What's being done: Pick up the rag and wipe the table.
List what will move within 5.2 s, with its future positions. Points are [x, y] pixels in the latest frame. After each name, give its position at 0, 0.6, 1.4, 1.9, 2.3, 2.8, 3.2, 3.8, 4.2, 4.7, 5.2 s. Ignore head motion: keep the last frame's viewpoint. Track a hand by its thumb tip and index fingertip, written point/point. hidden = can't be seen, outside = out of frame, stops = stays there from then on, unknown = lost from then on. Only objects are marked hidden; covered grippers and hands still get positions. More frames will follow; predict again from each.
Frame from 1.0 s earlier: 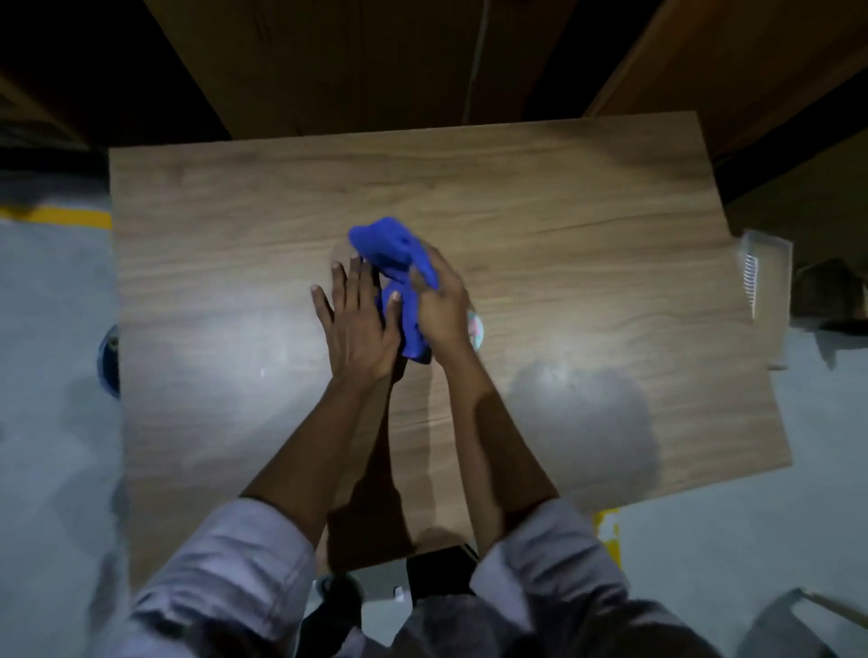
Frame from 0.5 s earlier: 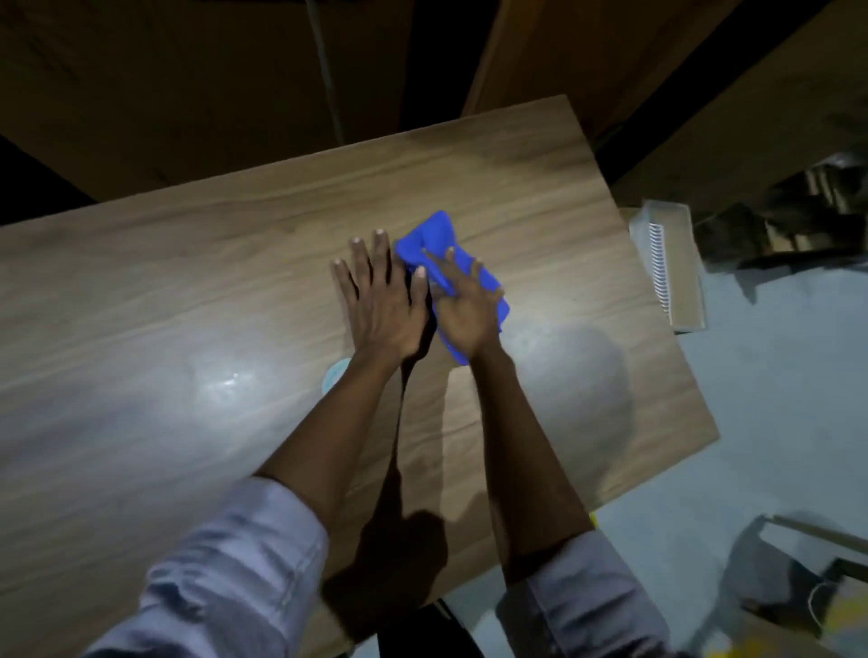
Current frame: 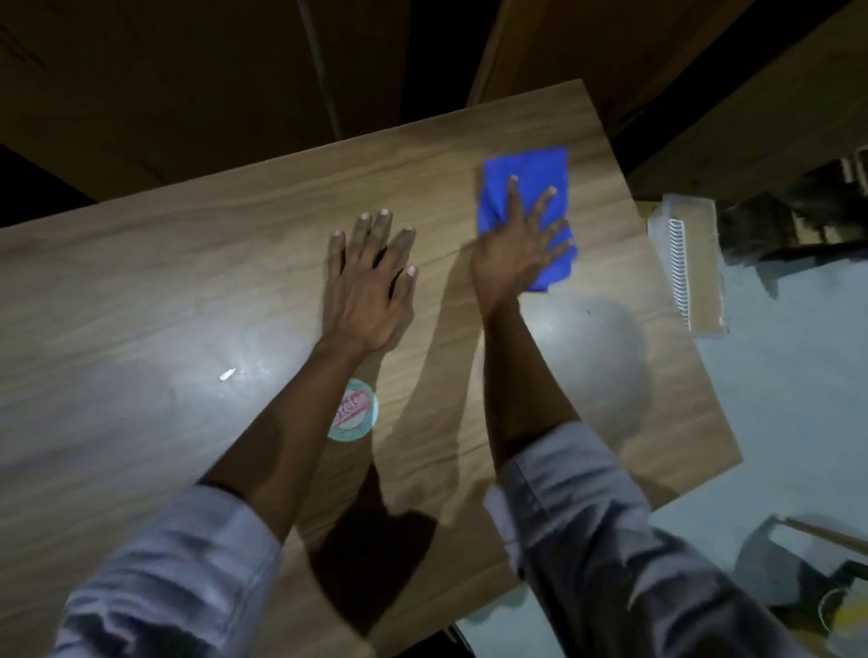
blue cloth rag: [526, 217] [35, 329] [155, 393] [221, 505] [498, 453] [569, 293] [577, 307] [644, 501] [610, 627] [728, 606] [811, 407]
left hand: [407, 268]/[402, 230] outside outside [157, 527]/[148, 453] [440, 449]/[427, 389] [506, 344]/[480, 303] [506, 358]/[476, 311] [554, 497]/[533, 437] [635, 569]/[609, 548] [735, 547]/[700, 511] [786, 384]/[734, 366]
right hand: [490, 239]/[517, 186] [48, 374]/outside [129, 406]/[134, 348] [237, 507]/[276, 469] [453, 453]/[487, 412] [532, 295]/[559, 264] [560, 324]/[564, 285] [620, 524]/[623, 472] [658, 630]/[612, 586] outside/[749, 619] [849, 431]/[847, 418]

